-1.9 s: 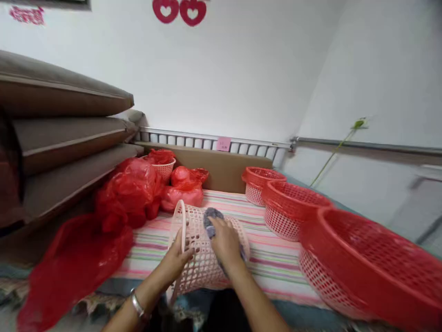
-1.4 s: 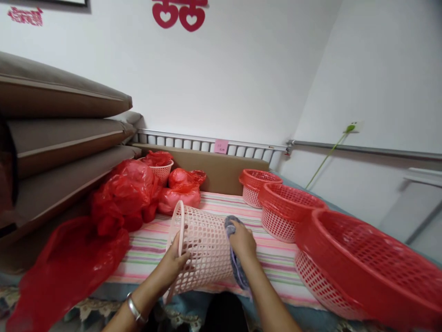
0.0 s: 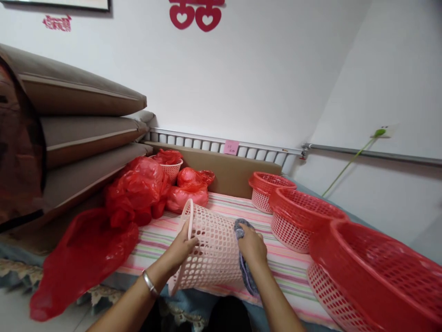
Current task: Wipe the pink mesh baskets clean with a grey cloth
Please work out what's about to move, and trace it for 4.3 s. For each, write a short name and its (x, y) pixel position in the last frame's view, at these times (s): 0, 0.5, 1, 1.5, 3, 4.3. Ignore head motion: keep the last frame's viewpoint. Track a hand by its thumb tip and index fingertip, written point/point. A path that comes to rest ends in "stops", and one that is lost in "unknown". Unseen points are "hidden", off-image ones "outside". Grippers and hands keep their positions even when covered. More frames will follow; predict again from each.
pink mesh basket: (207, 246) (211, 250) (211, 248) (213, 252) (214, 253) (215, 244)
grey cloth: (244, 247) (205, 225) (247, 248) (209, 225) (216, 227) (252, 251)
left hand: (201, 238)/(200, 218) (203, 240)/(198, 220) (203, 237)/(197, 215) (206, 237)/(199, 213) (207, 246)/(197, 223) (209, 252)/(199, 231)
right hand: (245, 236)/(239, 224) (208, 235)/(199, 215) (252, 245)/(244, 228) (212, 234)/(203, 216) (221, 237)/(211, 219) (257, 245)/(251, 229)

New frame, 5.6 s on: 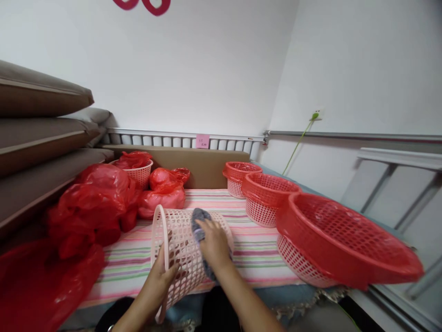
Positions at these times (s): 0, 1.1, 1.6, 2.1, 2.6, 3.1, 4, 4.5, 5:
grey cloth: (201, 231) (209, 231) (222, 235) (173, 234) (222, 237) (200, 227) (227, 241) (218, 239) (167, 233)
left hand: (182, 256)/(169, 234) (176, 265)/(167, 243) (176, 246)/(170, 228) (179, 257)/(173, 229) (181, 255)/(171, 235) (180, 256)/(170, 234) (180, 271)/(173, 244) (174, 256)/(164, 230) (178, 258)/(169, 233)
right hand: (206, 236)/(196, 220) (213, 232)/(204, 219) (228, 235)/(220, 219) (178, 249)/(166, 227) (224, 231)/(216, 217) (204, 233)/(195, 218) (232, 230)/(226, 219) (214, 227)/(218, 217) (167, 247)/(161, 220)

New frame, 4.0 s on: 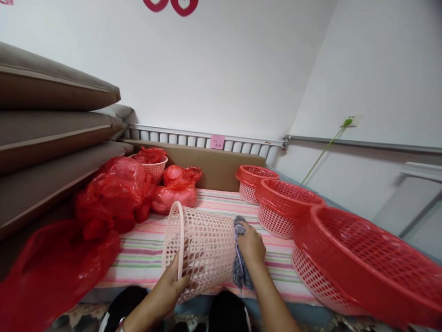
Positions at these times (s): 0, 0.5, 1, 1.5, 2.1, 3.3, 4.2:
pink mesh basket: (201, 248) (195, 249) (197, 248) (197, 244) stops
grey cloth: (240, 245) (231, 242) (184, 229) (236, 242) (187, 228) (207, 224) (236, 250)
left hand: (196, 268)/(187, 241) (190, 253)/(179, 225) (193, 255)/(184, 228) (194, 259)/(181, 234) (194, 256)/(187, 230) (190, 244)/(182, 219) (187, 250)/(180, 226)
right hand: (246, 235)/(240, 222) (228, 229)/(232, 220) (183, 243)/(179, 215) (237, 240)/(235, 224) (189, 248)/(181, 222) (208, 235)/(201, 217) (240, 248)/(236, 228)

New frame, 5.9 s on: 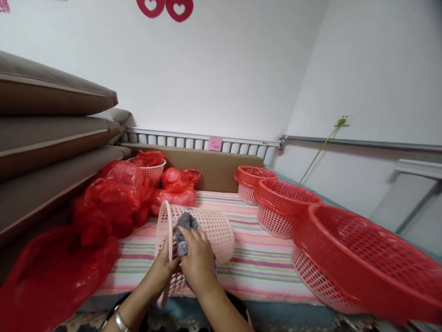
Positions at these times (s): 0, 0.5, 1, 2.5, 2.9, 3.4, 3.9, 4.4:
grey cloth: (186, 232) (220, 237) (223, 247) (200, 226) (184, 251) (208, 237) (219, 228) (244, 241)
left hand: (185, 256)/(177, 228) (187, 257)/(175, 233) (187, 249)/(175, 226) (187, 255)/(176, 235) (185, 259)/(180, 232) (189, 251)/(177, 233) (194, 247)/(178, 228) (193, 261)/(183, 239)
right hand: (190, 251)/(179, 226) (226, 247)/(217, 226) (226, 250)/(218, 229) (206, 237)/(197, 215) (192, 274)/(177, 241) (216, 259)/(203, 235) (228, 242)/(218, 218) (245, 236)/(239, 218)

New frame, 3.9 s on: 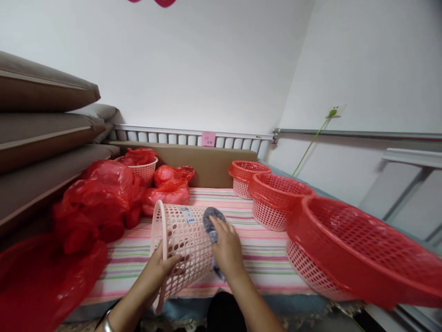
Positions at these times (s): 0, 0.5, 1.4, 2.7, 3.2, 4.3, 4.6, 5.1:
grey cloth: (213, 228) (238, 239) (174, 221) (191, 245) (216, 235) (228, 239) (225, 231) (235, 255)
left hand: (184, 251)/(169, 230) (183, 267)/(174, 242) (182, 272)/(181, 241) (181, 249)/(176, 235) (182, 258)/(172, 241) (183, 293)/(189, 278) (179, 273)/(181, 252) (181, 267)/(174, 245)
right hand: (222, 242)/(212, 218) (240, 234)/(234, 216) (179, 229)/(169, 214) (199, 274)/(186, 243) (221, 252)/(215, 222) (221, 216)/(217, 212) (228, 229)/(222, 215) (241, 253)/(235, 232)

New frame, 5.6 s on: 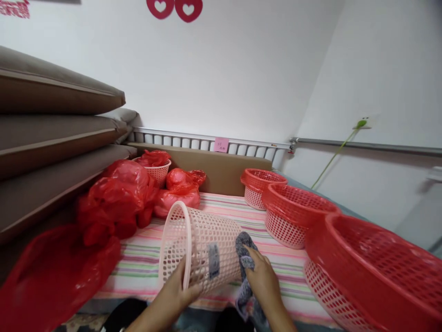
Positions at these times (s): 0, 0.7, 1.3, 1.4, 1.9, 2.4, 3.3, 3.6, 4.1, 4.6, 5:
pink mesh basket: (200, 249) (194, 247) (198, 252) (197, 252) (194, 252) (194, 254) (191, 254) (193, 257) (193, 254) (193, 252) (181, 243)
grey cloth: (246, 263) (192, 245) (245, 251) (245, 251) (201, 233) (219, 231) (183, 233) (231, 237) (193, 231) (240, 246) (254, 286)
left hand: (202, 282)/(199, 245) (200, 275)/(199, 260) (197, 291)/(202, 274) (197, 286)/(197, 255) (194, 266)/(188, 239) (194, 276)/(184, 246) (191, 273)/(184, 243) (194, 289)/(198, 269) (194, 289)/(199, 264) (198, 286)/(202, 263) (192, 294)/(206, 253)
right hand: (250, 267)/(243, 246) (205, 257)/(184, 240) (252, 251)/(239, 232) (251, 253)/(238, 232) (214, 251)/(196, 231) (226, 241)/(214, 222) (186, 247)/(174, 229) (235, 235)/(225, 222) (198, 245)/(186, 229) (243, 242)/(235, 227) (258, 275)/(253, 260)

